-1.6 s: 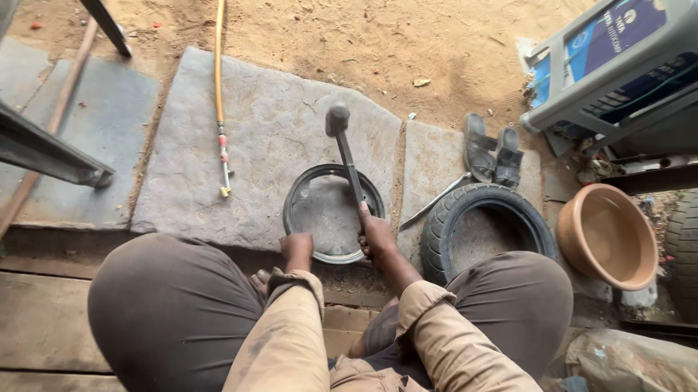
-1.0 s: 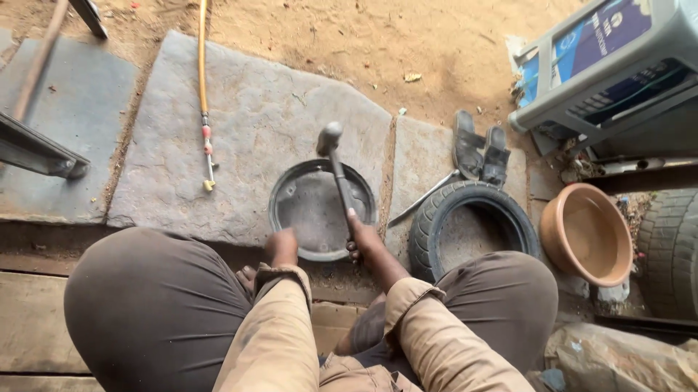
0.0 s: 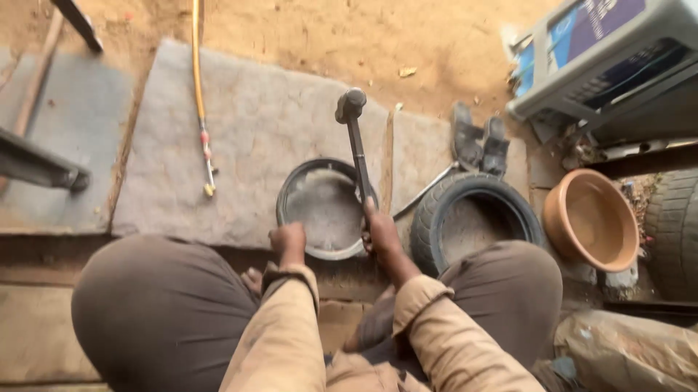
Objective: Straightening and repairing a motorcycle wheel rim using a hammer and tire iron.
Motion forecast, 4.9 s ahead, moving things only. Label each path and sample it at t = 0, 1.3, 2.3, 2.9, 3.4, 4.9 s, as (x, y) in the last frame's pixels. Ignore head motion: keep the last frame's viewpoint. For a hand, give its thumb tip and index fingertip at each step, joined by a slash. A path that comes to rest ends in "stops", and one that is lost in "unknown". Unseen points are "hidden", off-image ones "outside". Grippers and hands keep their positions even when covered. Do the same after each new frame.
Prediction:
metal wheel rim: (325, 209) (314, 185) (294, 195) (289, 195) (289, 193) (304, 165)
metal-handled sledge hammer: (358, 149) (363, 151) (367, 156) (354, 164) (377, 140) (362, 184)
left hand: (291, 224)/(279, 233) (279, 175)/(261, 185) (260, 212)/(249, 228) (261, 209)/(253, 227) (258, 209)/(249, 227) (296, 157)/(266, 162)
right hand: (369, 196)/(365, 222) (368, 194)/(367, 222) (358, 223)/(365, 230) (355, 230)/(357, 235) (358, 210)/(360, 215) (352, 221)/(356, 230)

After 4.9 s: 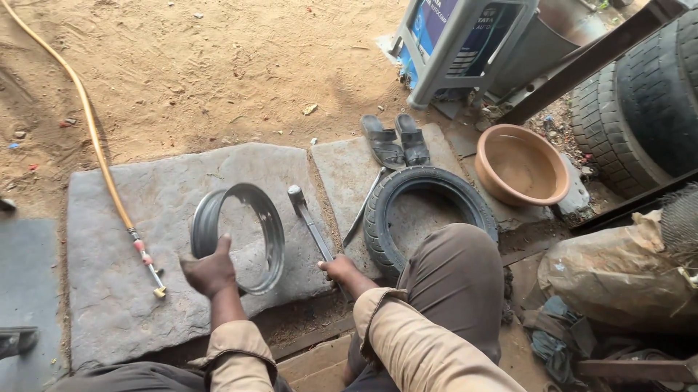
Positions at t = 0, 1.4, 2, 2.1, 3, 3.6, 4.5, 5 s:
metal wheel rim: (239, 238) (214, 276) (228, 251) (233, 253) (279, 270) (240, 251) (244, 255) (245, 257)
metal-handled sledge hammer: (312, 226) (308, 227) (296, 247) (298, 245) (320, 262) (299, 248) stops
left hand: (227, 235)/(202, 252) (235, 255)/(192, 243) (236, 239)/(189, 246) (239, 238)/(186, 246) (248, 227)/(280, 232) (210, 231)/(249, 228) (202, 237)/(256, 239) (198, 240)/(259, 239)
right hand: (317, 264)/(326, 270) (320, 268)/(326, 272) (330, 277)/(334, 269) (331, 277)/(335, 269) (328, 278)/(333, 270) (332, 280)/(333, 273) (323, 281)/(332, 274) (321, 282)/(332, 274)

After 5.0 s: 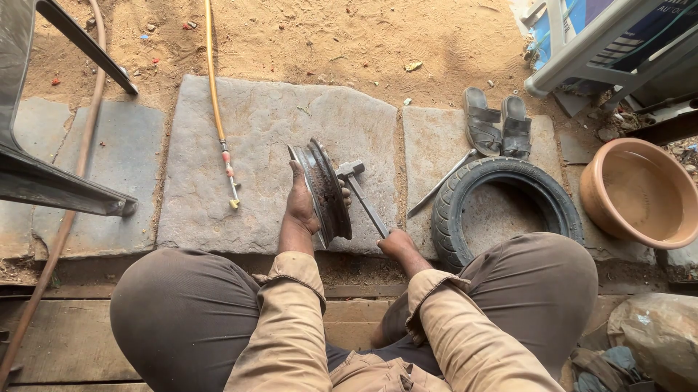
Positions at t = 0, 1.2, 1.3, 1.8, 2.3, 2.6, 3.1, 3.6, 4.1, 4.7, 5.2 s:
metal wheel rim: (323, 193) (317, 178) (317, 179) (323, 203) (321, 209) (321, 205) (322, 203) (323, 199) (316, 172) (314, 179) (318, 191)
left hand: (287, 163)/(339, 180) (309, 165)/(317, 172) (315, 165)/(329, 170) (286, 155)/(301, 154) (314, 176)/(318, 172) (314, 174)/(313, 169) (317, 168)/(304, 187) (297, 152)/(321, 160) (304, 165)/(314, 170) (297, 162)/(310, 169) (302, 172)/(304, 171)

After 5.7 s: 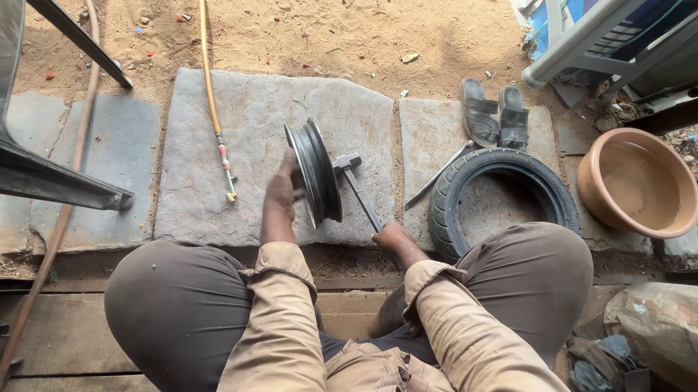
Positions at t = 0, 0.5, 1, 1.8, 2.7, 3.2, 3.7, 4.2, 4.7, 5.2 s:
metal wheel rim: (314, 173) (321, 188) (319, 183) (317, 184) (315, 182) (316, 181) (313, 172) (310, 157) stops
left hand: (288, 149)/(302, 157) (283, 145)/(326, 162) (311, 170)/(324, 175) (282, 146)/(317, 154) (281, 150)/(302, 155) (290, 153)/(318, 166) (290, 152)/(315, 165) (294, 154)/(315, 166) (295, 154)/(308, 167) (295, 153)/(306, 167)

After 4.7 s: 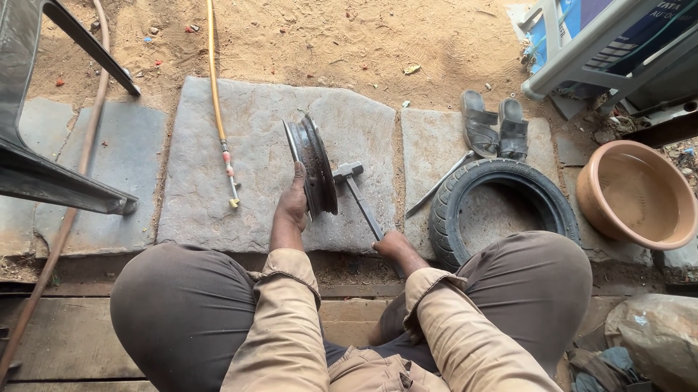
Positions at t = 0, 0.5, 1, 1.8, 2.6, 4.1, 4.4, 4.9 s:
metal wheel rim: (312, 167) (313, 168) (312, 168) (311, 168) (309, 171) (310, 169) (305, 175) (309, 191)
left hand: (298, 164)/(310, 178) (298, 164)/(308, 178) (297, 163)/(311, 177) (294, 163)/(302, 180) (289, 160)/(299, 169) (378, 147)/(397, 153) (372, 150)/(388, 154) (297, 170)/(308, 172)

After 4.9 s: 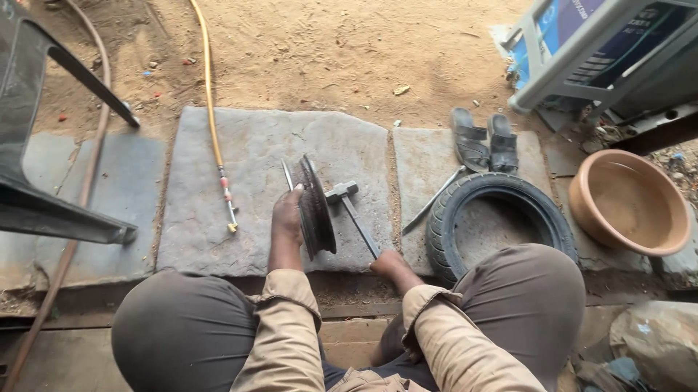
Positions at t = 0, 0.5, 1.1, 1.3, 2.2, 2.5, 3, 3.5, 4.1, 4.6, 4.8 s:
metal wheel rim: (311, 207) (312, 203) (309, 206) (310, 210) (311, 208) (314, 221) (314, 222) (315, 211) (314, 211) (316, 220) (315, 214)
left hand: (298, 187)/(309, 188) (294, 178)/(304, 182) (302, 185)/(312, 192) (302, 186)/(310, 197) (288, 184)/(314, 193) (283, 175)/(320, 190) (308, 206)/(311, 206) (301, 190)/(301, 197) (292, 187)/(311, 198) (279, 173)/(319, 187) (282, 174)/(311, 177)

